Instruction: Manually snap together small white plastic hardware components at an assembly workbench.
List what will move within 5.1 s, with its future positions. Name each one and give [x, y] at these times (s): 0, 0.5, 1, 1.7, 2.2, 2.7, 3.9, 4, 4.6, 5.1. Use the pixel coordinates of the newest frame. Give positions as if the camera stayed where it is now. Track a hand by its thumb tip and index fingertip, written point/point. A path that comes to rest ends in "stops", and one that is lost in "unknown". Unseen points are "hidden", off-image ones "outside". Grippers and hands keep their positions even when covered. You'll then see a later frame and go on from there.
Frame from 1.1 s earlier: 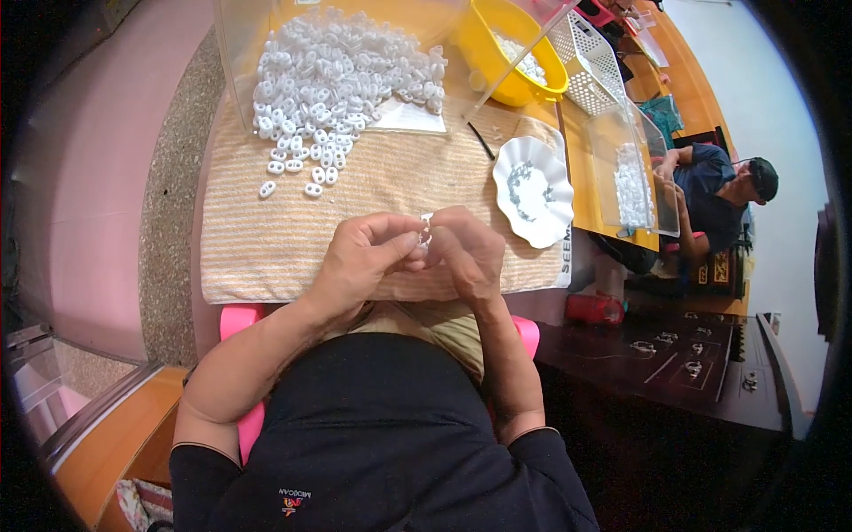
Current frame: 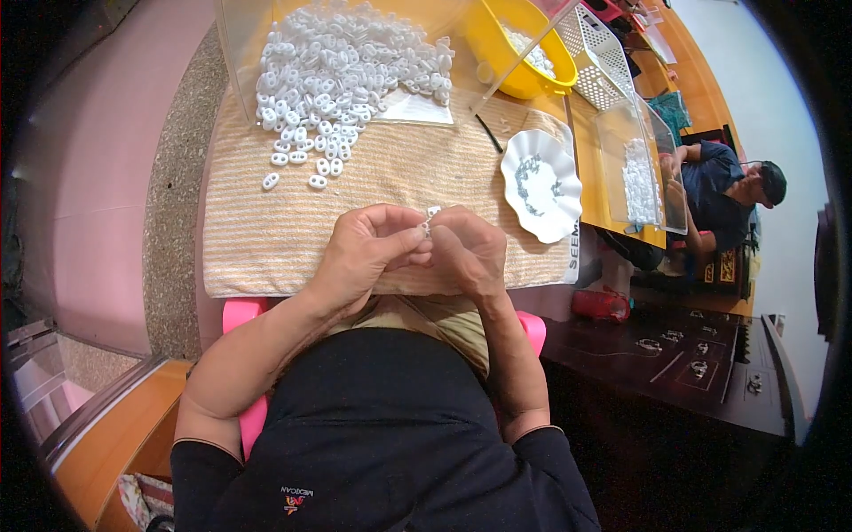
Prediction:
small translucent plastic insert: [426, 229] [425, 228] [427, 232] [425, 226] [426, 228] [420, 221] [409, 208] [409, 208] [407, 205] [403, 204]
white oval two-hole plastic shell: hidden hidden hidden hidden hidden hidden hidden hidden [394, 106] [428, 180]
left hand: [419, 231]/[422, 222] [421, 234]/[423, 225] [424, 238]/[425, 228] [421, 231]/[424, 222] [418, 229]/[423, 220] [413, 223]/[416, 215] [401, 208]/[402, 201] stops
right hand: [434, 230]/[431, 228] [433, 230]/[430, 231] [435, 230]/[428, 236] [437, 225]/[424, 231] [437, 230]/[426, 221] [450, 209]/[442, 198] [395, 108]/[397, 103] [392, 106]/[393, 98] [394, 112]/[402, 111] [433, 183]/[425, 169]

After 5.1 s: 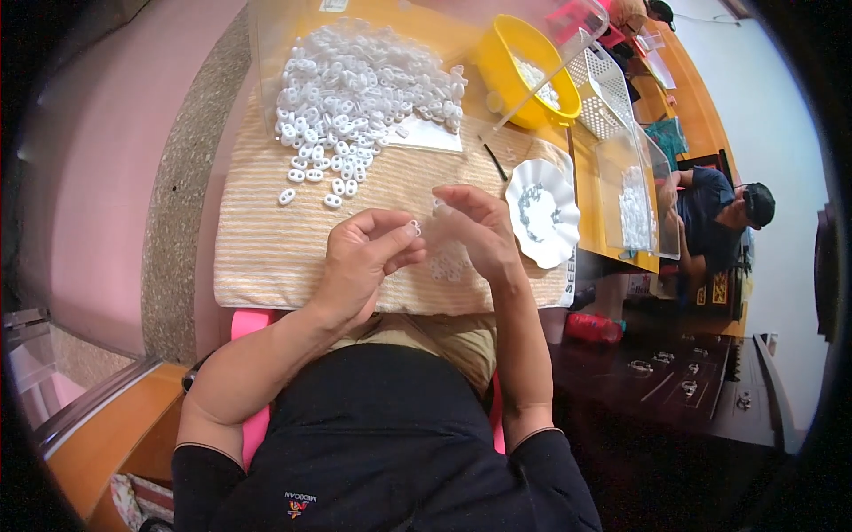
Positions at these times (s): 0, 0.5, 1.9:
white oval two-hole plastic shell: [438, 205] [430, 227] [435, 227]
right hand: [442, 208]/[435, 194] [432, 239]/[424, 219] [438, 237]/[432, 215]

